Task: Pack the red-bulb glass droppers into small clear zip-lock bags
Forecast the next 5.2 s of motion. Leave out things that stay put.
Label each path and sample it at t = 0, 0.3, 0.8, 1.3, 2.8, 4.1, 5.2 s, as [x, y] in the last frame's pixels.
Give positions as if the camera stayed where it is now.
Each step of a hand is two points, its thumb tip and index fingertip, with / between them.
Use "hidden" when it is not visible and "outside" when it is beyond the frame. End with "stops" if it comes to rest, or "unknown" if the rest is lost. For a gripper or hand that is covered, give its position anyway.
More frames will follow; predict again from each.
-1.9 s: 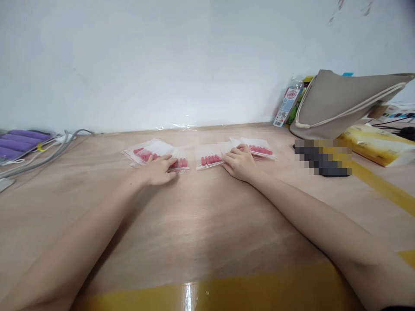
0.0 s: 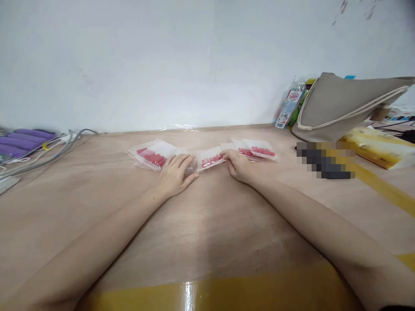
clear zip-lock bag of red droppers: [211, 157] [228, 143] [235, 148] stops
clear zip-lock bag of red droppers: [178, 158] [180, 161] [196, 158] [200, 157] [209, 157] [208, 156] [264, 148]
clear zip-lock bag of red droppers: [261, 149] [261, 149] [266, 148] [272, 149] [272, 149] [272, 149] hidden
left hand: [197, 174]/[195, 160] [188, 172]/[184, 161] [205, 170]/[206, 161] [201, 173]/[202, 161] [210, 169]/[211, 163] [195, 164]/[196, 167] [178, 163]/[172, 159]
right hand: [227, 161]/[220, 160] [243, 147]/[236, 140] [260, 159]/[258, 159] [222, 162]/[222, 160] [224, 159]/[227, 164] [225, 160]/[227, 164] [268, 156]/[271, 156]

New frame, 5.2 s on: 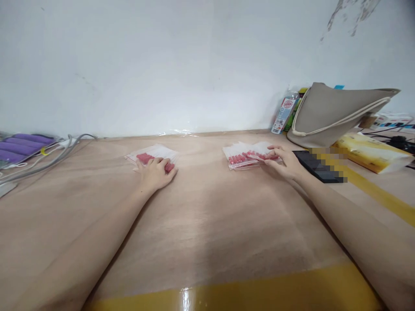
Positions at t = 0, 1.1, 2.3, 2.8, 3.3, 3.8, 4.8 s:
clear zip-lock bag of red droppers: [161, 159] [204, 165] [205, 163] [205, 165] [206, 164] [217, 153] [245, 154]
clear zip-lock bag of red droppers: hidden [152, 157] [152, 157] [152, 157] [152, 157] [153, 156] [200, 165]
left hand: [177, 168]/[171, 164] [207, 179]/[206, 166] [215, 172]/[215, 175] [204, 172]/[202, 175] [195, 172]/[193, 178] [166, 158]/[163, 151] [210, 170]/[211, 167]
right hand: [266, 161]/[268, 161] [216, 172]/[215, 174] [219, 171]/[220, 174] [223, 170]/[224, 174] [223, 169]/[224, 172] [234, 154]/[228, 154] [216, 173]/[210, 169]

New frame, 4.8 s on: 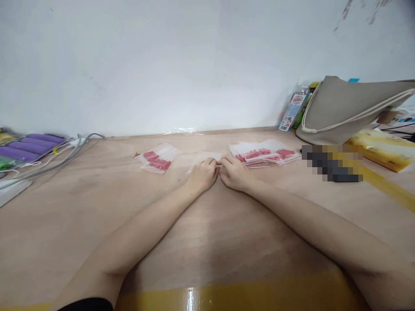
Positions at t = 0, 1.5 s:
left hand: [216, 168]/[216, 166] [209, 179]/[210, 174]
right hand: [223, 171]/[216, 167] [230, 168]/[229, 173]

